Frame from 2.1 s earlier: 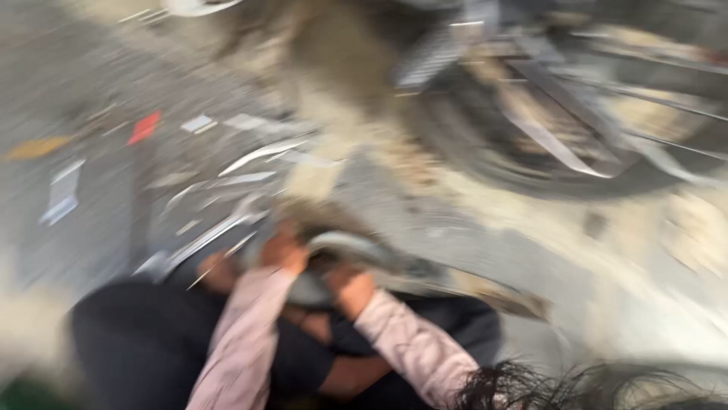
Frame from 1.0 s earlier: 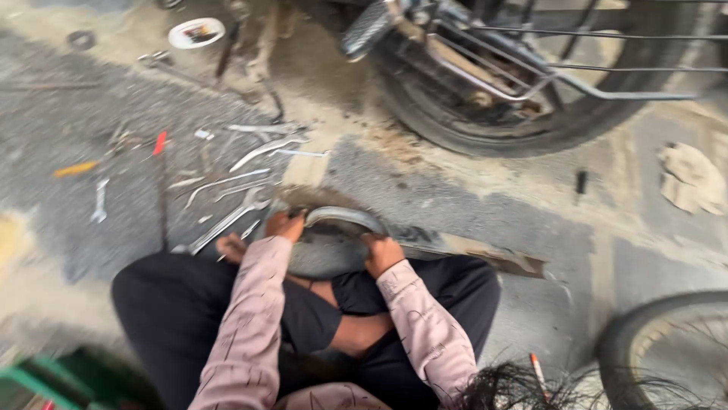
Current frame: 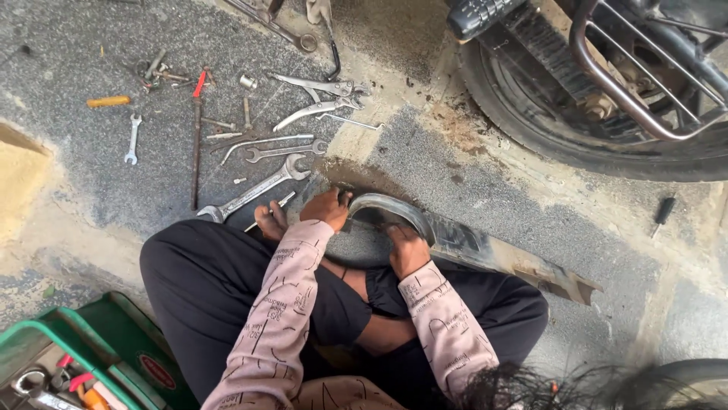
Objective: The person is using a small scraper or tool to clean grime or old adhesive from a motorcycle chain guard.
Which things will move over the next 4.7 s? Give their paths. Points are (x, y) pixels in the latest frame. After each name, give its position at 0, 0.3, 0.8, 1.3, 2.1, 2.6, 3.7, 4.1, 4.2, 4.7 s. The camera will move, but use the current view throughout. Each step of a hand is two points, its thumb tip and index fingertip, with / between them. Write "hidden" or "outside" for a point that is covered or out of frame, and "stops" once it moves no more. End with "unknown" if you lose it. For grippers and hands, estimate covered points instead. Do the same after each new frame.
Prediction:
small orange-handled scraper: (384, 227) (380, 220) (374, 221) (374, 219) (377, 225) (365, 214) (382, 232) (370, 232) stops
right hand: (400, 241)/(388, 225) (395, 226)/(389, 220) (389, 223)/(383, 218) (389, 222)/(386, 215) (385, 244)/(379, 224) (379, 223)/(374, 213) (394, 250)/(382, 231) (376, 244)/(372, 232) (373, 241)/(370, 229) (383, 252)/(374, 234)

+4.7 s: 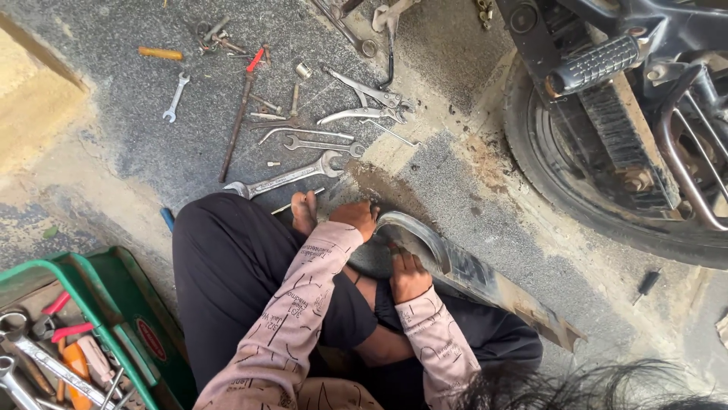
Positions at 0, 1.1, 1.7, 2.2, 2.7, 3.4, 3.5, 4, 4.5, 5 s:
small orange-handled scraper: (394, 247) (396, 243) (397, 246) (392, 244) (410, 256) (404, 247) stops
right hand: (399, 268)/(394, 249) (414, 264)/(399, 245) (412, 266)/(396, 244) (408, 263)/(393, 244) (416, 274)/(406, 253) (410, 268)/(404, 242) (413, 270)/(405, 245) (421, 260)/(416, 248) (412, 254)/(416, 250) (412, 257)/(413, 255)

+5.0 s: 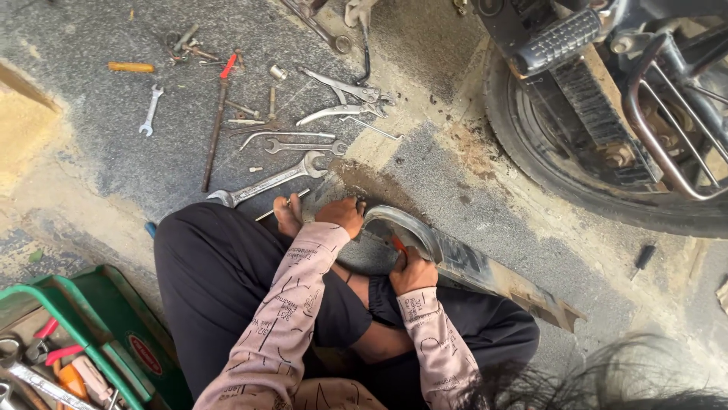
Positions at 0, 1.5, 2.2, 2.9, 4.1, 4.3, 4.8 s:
grey motorcycle chain guard: (449, 253) (461, 223) (453, 222) (464, 241) (461, 245) stops
small orange-handled scraper: (398, 245) (443, 233) (434, 233) (426, 242) (393, 228) (409, 232) (404, 235)
left hand: (363, 203)/(353, 210) (388, 171)/(383, 152) (384, 175)/(390, 154) (379, 173)/(380, 166) (367, 192)/(360, 198) stops
right hand: (402, 252)/(404, 250) (445, 241)/(448, 241) (441, 241)/(444, 240) (430, 247)/(436, 242) (406, 236)/(405, 233) (415, 242)/(415, 236) (410, 243)/(411, 239)

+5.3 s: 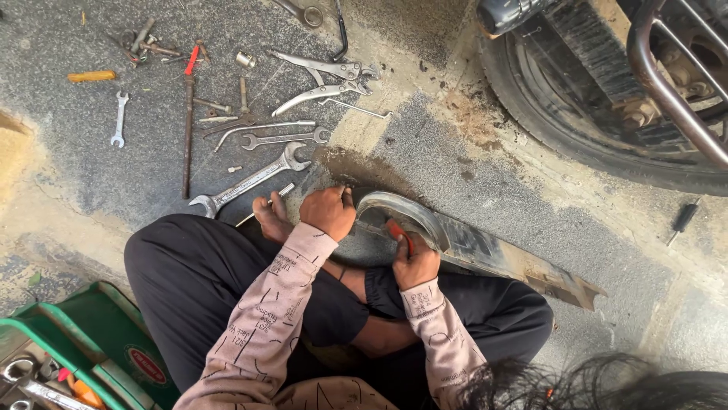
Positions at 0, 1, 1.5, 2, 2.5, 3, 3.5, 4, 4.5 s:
grey motorcycle chain guard: (455, 240) (457, 230) (453, 204) (454, 212) (446, 211) (452, 216) (453, 219) (456, 232) (465, 241)
small orange-handled scraper: (396, 230) (397, 228) (397, 211) (403, 249) (394, 227) stops
left hand: (348, 190)/(344, 197) (350, 185)/(347, 187) (350, 177)/(349, 170) (350, 201)/(351, 189) (351, 191)/(351, 181) (352, 188)/(351, 179) (351, 188)/(351, 179) (352, 191)/(353, 178) (358, 192)/(358, 179)
right hand: (402, 238)/(402, 232) (404, 239)/(400, 230) (407, 220)/(404, 217) (413, 254)/(409, 248) (415, 238)/(403, 225) (412, 235)/(404, 226) (412, 236)/(404, 228) (409, 232)/(405, 225) (411, 232)/(409, 224)

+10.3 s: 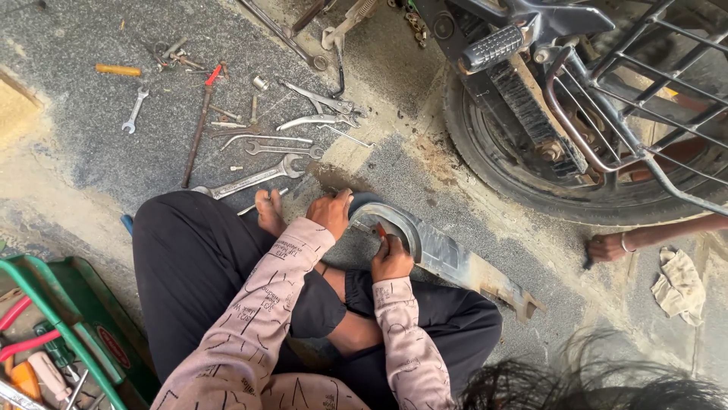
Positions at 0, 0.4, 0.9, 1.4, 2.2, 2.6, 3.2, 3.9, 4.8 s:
grey motorcycle chain guard: (431, 247) (430, 247) (432, 247) (419, 233) (434, 240) (440, 246) (435, 248) (431, 255) (418, 255)
small orange-handled scraper: (381, 232) (375, 234) (392, 239) (434, 240) (425, 235) (421, 233) (382, 233) (371, 241) (373, 250)
left hand: (349, 200)/(348, 192) (350, 200)/(348, 194) (356, 199)/(351, 186) (350, 196)/(358, 176) (351, 201)/(359, 182) (350, 196)/(346, 193) (348, 195)/(340, 204) (351, 203)/(337, 208) (344, 204)/(335, 212)
right hand: (387, 236)/(387, 235) (380, 238)/(379, 235) (398, 245)/(400, 243) (437, 244)/(437, 241) (424, 239)/(425, 237) (420, 237)/(421, 235) (387, 243)/(388, 232) (374, 252)/(376, 240) (380, 266)/(373, 242)

